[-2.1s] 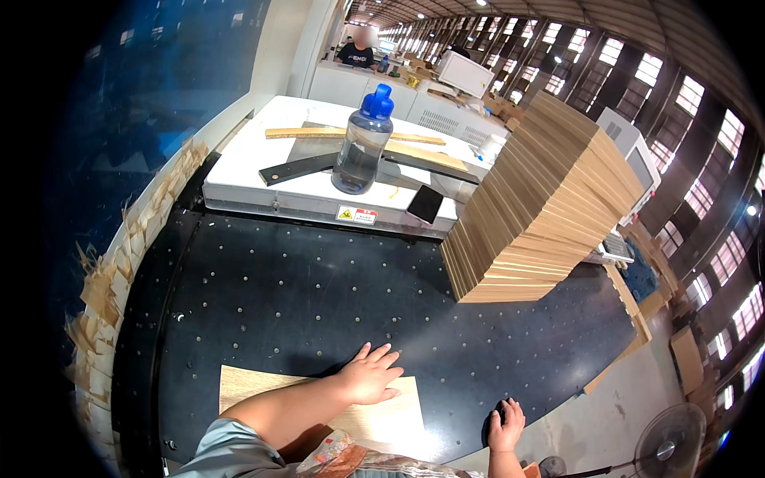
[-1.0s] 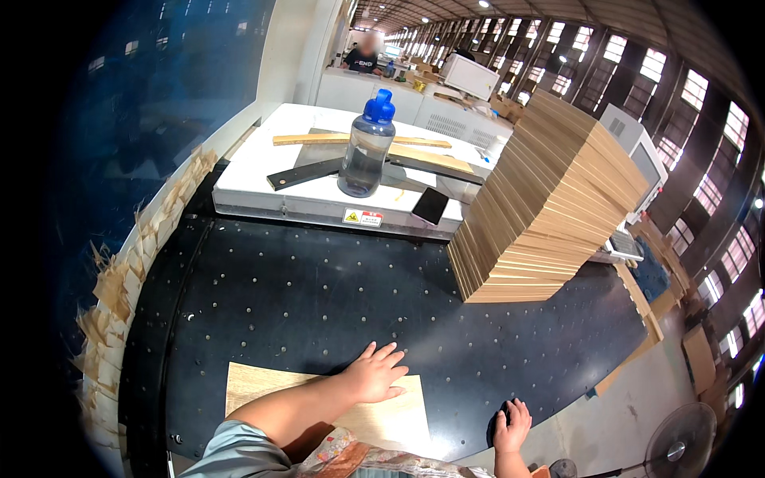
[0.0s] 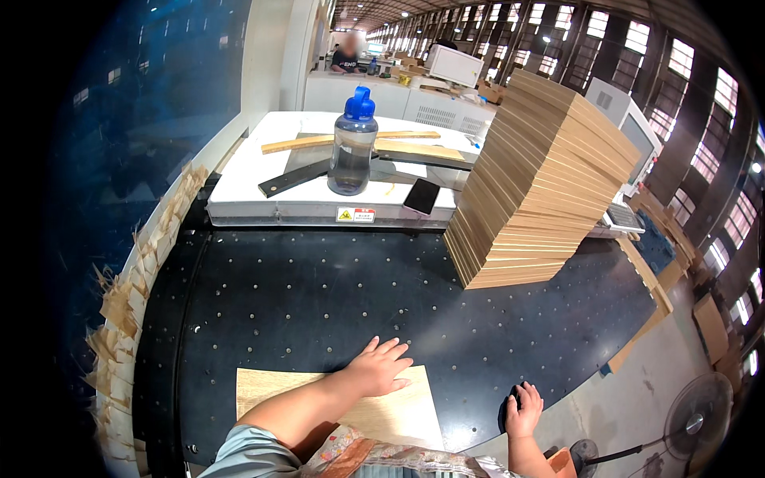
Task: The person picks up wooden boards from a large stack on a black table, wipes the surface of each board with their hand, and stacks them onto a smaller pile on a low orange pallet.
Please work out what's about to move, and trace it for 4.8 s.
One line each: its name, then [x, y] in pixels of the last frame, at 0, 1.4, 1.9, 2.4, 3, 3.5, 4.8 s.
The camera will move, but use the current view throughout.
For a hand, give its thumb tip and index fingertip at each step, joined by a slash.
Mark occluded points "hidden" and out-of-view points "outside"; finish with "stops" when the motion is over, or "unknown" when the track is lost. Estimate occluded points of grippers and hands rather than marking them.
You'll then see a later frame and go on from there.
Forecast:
left hand: [407, 384]/[408, 360] [408, 384]/[408, 361] [408, 384]/[409, 362] [408, 380]/[413, 355] [299, 293]/[295, 298] [360, 321]/[354, 318] [382, 357]/[372, 357]

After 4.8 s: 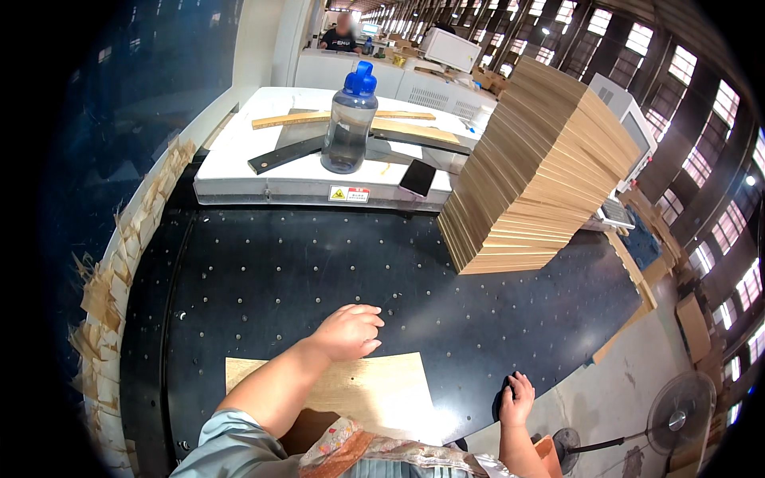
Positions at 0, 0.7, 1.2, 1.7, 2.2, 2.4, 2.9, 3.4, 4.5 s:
light wooden board with drilled holes: hidden [341, 233] [344, 233] [342, 236] [341, 249] [333, 257] [337, 292] [330, 388] [346, 382]
plain light wooden board: [582, 88] [582, 88] [582, 88] [582, 88] [582, 88] [582, 88] hidden hidden [566, 86]
left hand: [376, 343]/[366, 343] [372, 338]/[377, 332] [320, 272]/[301, 240] [299, 274]/[291, 250] [288, 292]/[288, 274] [281, 295]/[284, 292] [301, 323]/[302, 328] [271, 432]/[271, 420] [343, 362]/[333, 339]
right hand: [508, 389]/[510, 379] [508, 390]/[510, 380] [507, 390]/[509, 379] [506, 389]/[508, 379] [676, 455]/[678, 449] [678, 460]/[679, 455] [679, 325]/[674, 314] [458, 333]/[465, 319] [574, 86]/[605, 74]

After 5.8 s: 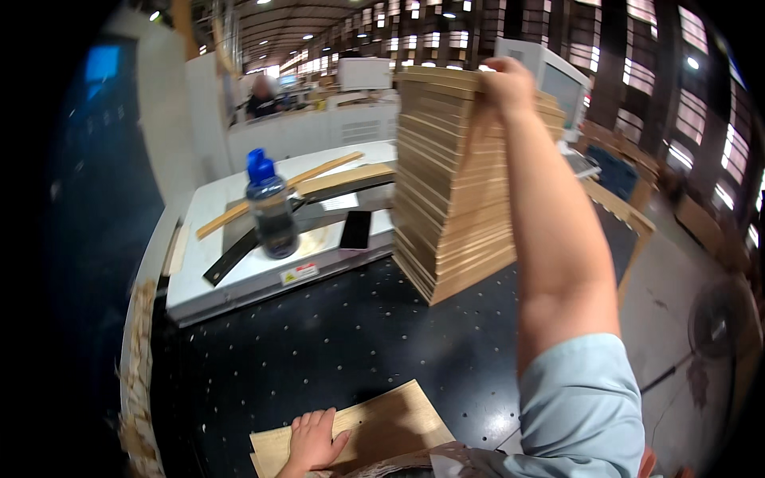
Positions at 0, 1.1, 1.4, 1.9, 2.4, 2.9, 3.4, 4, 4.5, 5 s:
plain light wooden board: [460, 79] [454, 73] [409, 169] [301, 396] [331, 393] [333, 389] [325, 382] [331, 354] [321, 389] [287, 389]
left hand: [348, 435]/[332, 412] [351, 423]/[336, 397] [278, 389]/[285, 344] [242, 451]/[238, 422] [212, 440]/[223, 423] [202, 441]/[211, 426] [194, 437]/[204, 421] [190, 393]/[184, 356] [239, 366]/[247, 351] [203, 367]/[212, 353]
right hand: [486, 74]/[484, 65] [506, 73]/[499, 74] [437, 240]/[432, 197] [396, 396]/[373, 358] [394, 419]/[373, 402] [388, 423]/[365, 410] [386, 425]/[367, 400] [419, 339]/[400, 298] [338, 277]/[331, 275] [367, 378]/[349, 352]

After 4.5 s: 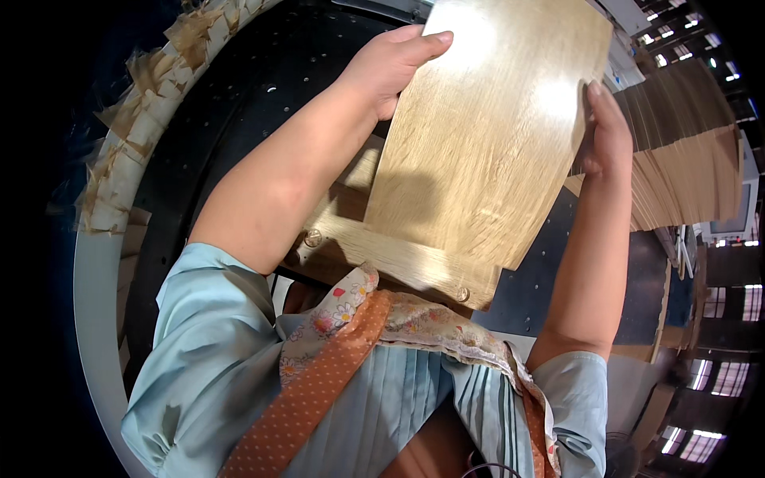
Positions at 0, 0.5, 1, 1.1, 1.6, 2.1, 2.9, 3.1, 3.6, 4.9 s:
plain light wooden board: [490, 131] [469, 98] [364, 94] [376, 108] [365, 105] [382, 89] [404, 80] [399, 75] outside [378, 49]
left hand: [453, 37]/[457, 41] [390, 12]/[401, 16] [370, 62]/[401, 64] [372, 75]/[403, 77] [390, 75]/[421, 76] [390, 62]/[419, 64] [399, 54]/[426, 58] [395, 62]/[423, 65] [485, 135]/[495, 63] [408, 108]/[410, 81]
right hand: [587, 86]/[571, 79] [536, 165]/[528, 135] [486, 210]/[476, 168] [468, 222]/[451, 186] [438, 229]/[438, 191] [438, 193]/[464, 144] [402, 201]/[408, 140] [407, 179]/[400, 123] [453, 111]/[491, 69] [527, 305]/[543, 293]

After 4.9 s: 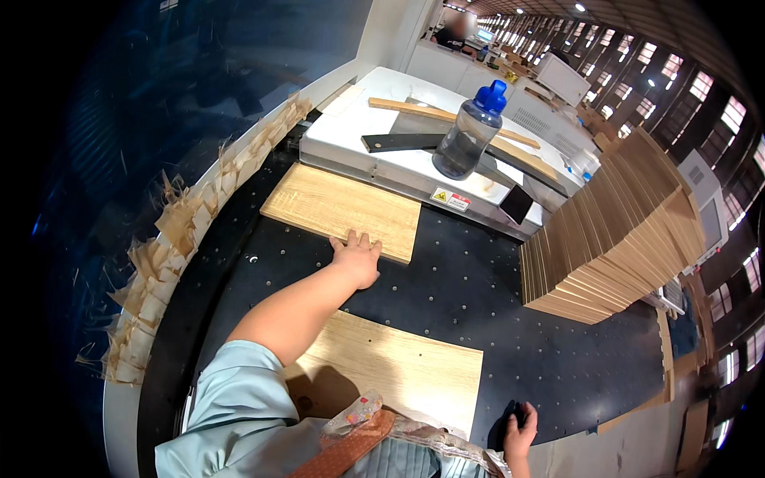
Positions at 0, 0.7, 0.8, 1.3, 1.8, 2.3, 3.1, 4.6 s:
light wooden board with drilled holes: [385, 370] [385, 370] [385, 370] [385, 370] [385, 370] [385, 370] [396, 373] [393, 386]
plain light wooden board: [343, 212] [326, 196] [322, 198] [324, 194] [325, 194] [325, 195] hidden hidden
left hand: [375, 269]/[374, 240] [359, 239]/[339, 207] [363, 242]/[345, 208] [386, 241]/[374, 216] unknown
right hand: [513, 419]/[527, 405] [502, 424]/[509, 415] [504, 421]/[510, 412] [505, 420]/[510, 412] [506, 420]/[508, 417] [505, 421]/[507, 418] [455, 428]/[473, 406] [446, 442]/[453, 415]

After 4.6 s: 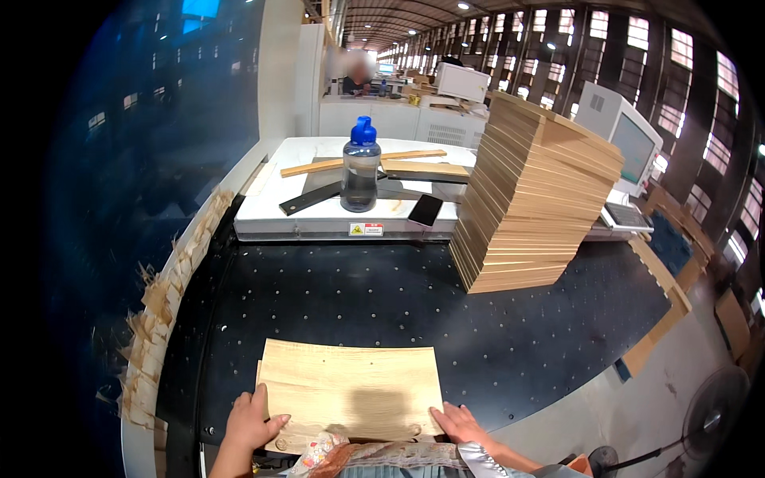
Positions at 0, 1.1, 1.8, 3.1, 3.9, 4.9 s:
left hand: [286, 421]/[261, 388] [287, 448]/[267, 420] [279, 451]/[261, 421] [274, 444]/[256, 419] [267, 440]/[258, 420] [288, 445]/[264, 421]
right hand: [440, 437]/[434, 410] [453, 418]/[461, 392] [426, 446]/[430, 413] [423, 434]/[430, 409] [424, 435]/[429, 409] [434, 428]/[436, 408]

